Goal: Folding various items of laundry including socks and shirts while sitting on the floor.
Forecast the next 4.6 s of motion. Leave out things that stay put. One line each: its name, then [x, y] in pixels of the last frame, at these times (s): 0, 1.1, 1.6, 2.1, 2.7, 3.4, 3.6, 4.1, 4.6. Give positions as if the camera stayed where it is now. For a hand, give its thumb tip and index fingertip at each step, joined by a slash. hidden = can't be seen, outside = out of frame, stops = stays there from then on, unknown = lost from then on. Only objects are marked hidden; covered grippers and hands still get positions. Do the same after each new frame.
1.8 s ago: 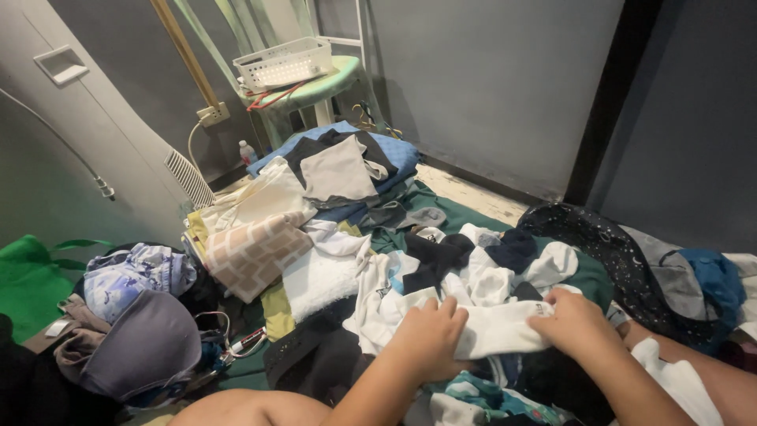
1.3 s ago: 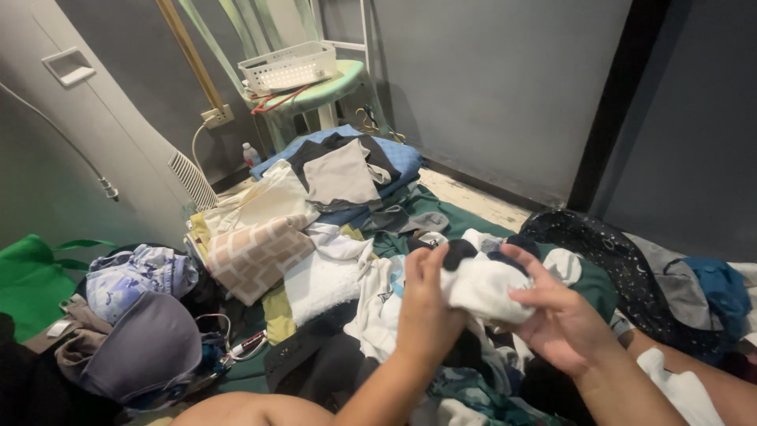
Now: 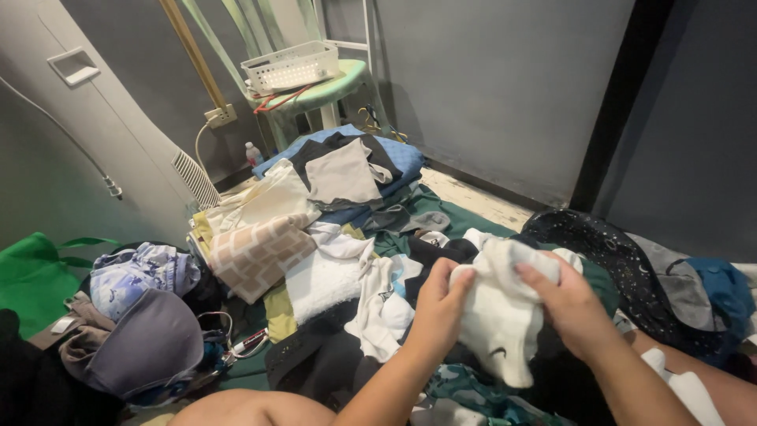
white sock pair with black logo: [502, 308] [486, 301] [504, 286] [492, 267] [507, 273] [495, 302] [491, 305] [475, 322] [499, 278]
left hand: [474, 275]/[469, 281] [466, 269]/[468, 262] [506, 312]/[509, 299] [469, 291]/[484, 288] [474, 286]/[477, 290] [482, 301]/[482, 302] [477, 295]/[475, 294] [460, 274]/[450, 265] [486, 300]/[505, 296]
right hand: [524, 265]/[515, 261] [488, 302]/[488, 268] [517, 279]/[532, 262] [509, 305]/[509, 282] [519, 286]/[540, 282] [488, 315]/[493, 293] [496, 313]/[497, 293] [501, 328]/[481, 308] [528, 304]/[504, 283]

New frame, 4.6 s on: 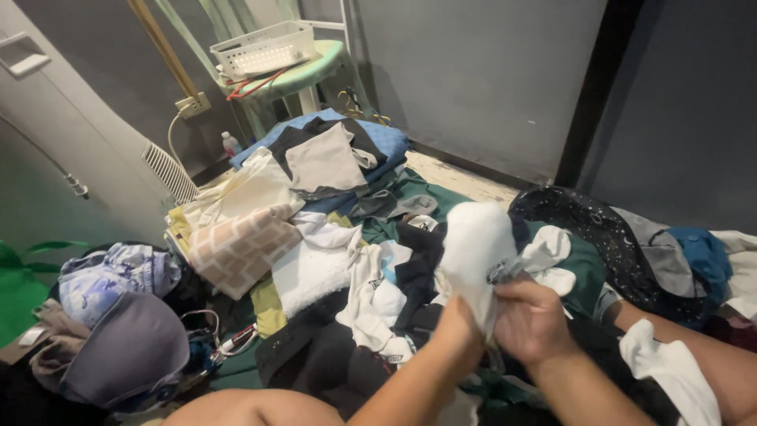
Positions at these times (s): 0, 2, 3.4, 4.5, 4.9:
black bra: [317, 364] hidden [455, 253] [446, 274] [462, 231]
right hand: [505, 279]/[483, 259] [591, 258]/[580, 261] [532, 251]/[539, 252] [482, 258]/[497, 237] [577, 195]/[516, 203]

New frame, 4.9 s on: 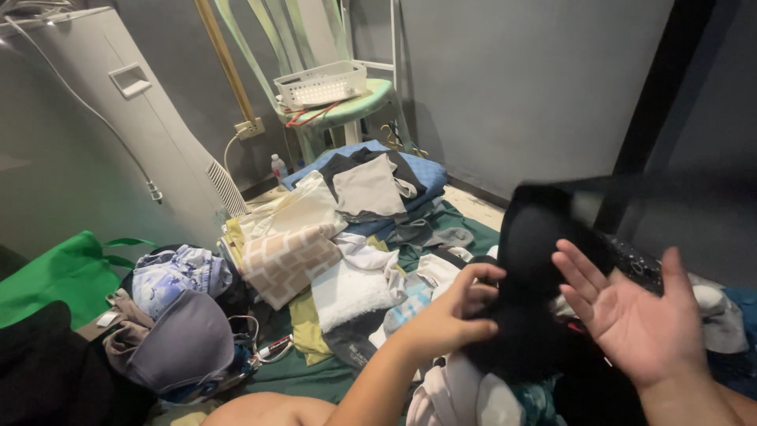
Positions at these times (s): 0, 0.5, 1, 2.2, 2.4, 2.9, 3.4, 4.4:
black bra: [538, 278] [522, 301] [496, 274] [495, 249] [431, 216] [491, 290] [506, 275] [465, 310]
left hand: [487, 322]/[498, 280] [482, 312]/[502, 256] [481, 252]/[453, 192] [482, 274]/[465, 237] [430, 234]/[406, 208] [426, 286]/[450, 264] [449, 285]/[457, 260] [450, 287]/[485, 285]
right hand: [645, 250]/[573, 251] [554, 299]/[542, 262] [543, 239]/[534, 226] [518, 301]/[500, 289] [454, 349]/[446, 332] [544, 299]/[528, 295] [519, 306]/[518, 284] [503, 313]/[510, 288]

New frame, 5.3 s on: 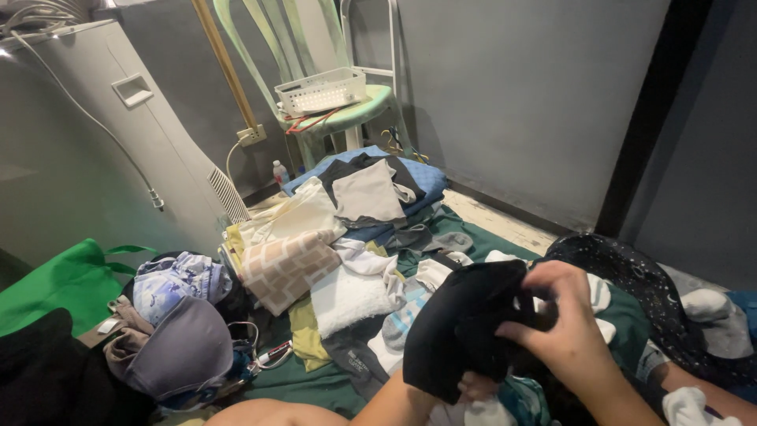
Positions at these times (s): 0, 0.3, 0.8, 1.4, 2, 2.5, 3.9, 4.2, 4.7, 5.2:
black bra: [467, 322] [482, 320] [493, 344] [492, 304] [498, 322] [466, 284] [263, 361] [267, 349] stops
pale pink bra: [442, 405] [442, 405] [442, 405] [442, 405] [442, 405] [442, 405] [442, 405] [433, 405] [460, 358] [459, 311]
long white ribbed sock: [494, 412] [494, 412] [494, 412] [494, 412] [494, 412] [494, 412] [494, 412] [494, 412] [498, 363] [486, 340]
left hand: [492, 306]/[514, 319] [502, 314]/[524, 294] [480, 323]/[480, 305] [433, 308]/[435, 275] [492, 327]/[476, 293] [449, 295]/[444, 281] [339, 300]/[348, 285] [369, 309]/[374, 294] [430, 343]/[440, 330] [435, 339]/[439, 325]
right hand: [506, 331]/[520, 290] [514, 313]/[509, 302] [514, 305]/[507, 295] [577, 274]/[533, 282] [520, 305]/[529, 291] [471, 330]/[472, 294] [318, 374]/[312, 369] outside outside/[464, 419] [415, 363]/[412, 351]

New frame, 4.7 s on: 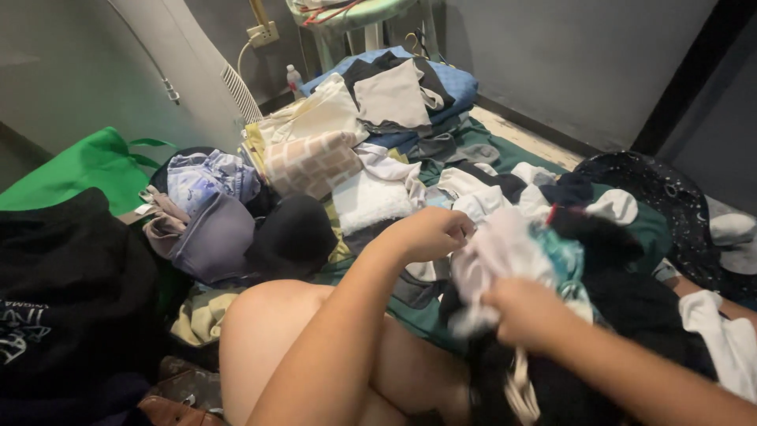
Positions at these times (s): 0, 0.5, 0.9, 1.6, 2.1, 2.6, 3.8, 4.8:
pale pink bra: [494, 254] [495, 210] [488, 220] stops
long white ribbed sock: [530, 263] [516, 243] [505, 261] [480, 198] [522, 198] [513, 194] [489, 254] [492, 242]
lilac-tinted white sock: [390, 166] [390, 166] [390, 166] [390, 166] [390, 166] [390, 166] [390, 166] [479, 193]
left hand: [458, 243]/[468, 232] [464, 240]/[468, 227] [504, 285]/[509, 240] [467, 189]/[478, 173] [517, 196]/[543, 170] [452, 203]/[458, 207] [406, 195]/[412, 187] [414, 204]/[448, 151]
right hand: [504, 327]/[484, 314] [437, 263]/[434, 253] [526, 284]/[518, 260] [550, 262]/[547, 253] [551, 219]/[528, 203] [605, 197]/[588, 200] [564, 246]/[574, 260] [584, 209]/[564, 219]

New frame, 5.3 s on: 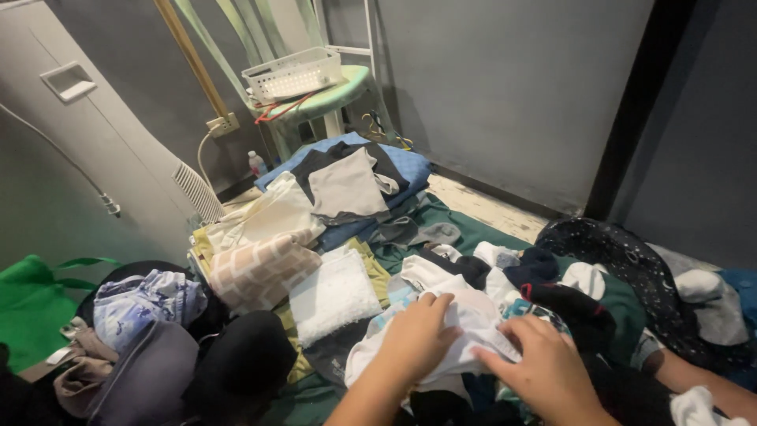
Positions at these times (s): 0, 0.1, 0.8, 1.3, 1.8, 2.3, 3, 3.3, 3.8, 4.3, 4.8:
lilac-tinted white sock: [467, 334] [468, 334] [319, 294] [326, 309] stops
short white ankle sock: hidden hidden hidden [494, 296] [496, 297] [453, 215] [418, 278] [418, 278] [418, 278] [418, 278] hidden
small off-white sock: hidden hidden hidden hidden hidden [498, 305] [535, 293] [504, 287] hidden hidden hidden
white crew sock: hidden hidden hidden hidden hidden hidden [493, 326] [475, 328] [495, 299] [533, 181] [454, 306]
left hand: [456, 328]/[450, 304] [456, 319]/[446, 305] [312, 243]/[302, 240] [461, 325]/[462, 308] [456, 359]/[447, 346] [462, 296]/[445, 269] [484, 372]/[475, 335] [458, 317]/[459, 315] [472, 318]/[475, 297] [498, 298]/[486, 259] [436, 262]/[445, 244]
right hand: [486, 350]/[507, 333] [505, 339]/[514, 327] [532, 294]/[524, 289] [481, 371]/[476, 356] [498, 317]/[514, 286] [506, 209]/[512, 207] [526, 275]/[525, 253] [496, 346]/[482, 322] [516, 291]/[507, 287] [608, 133]/[567, 122] [536, 283]/[536, 276]

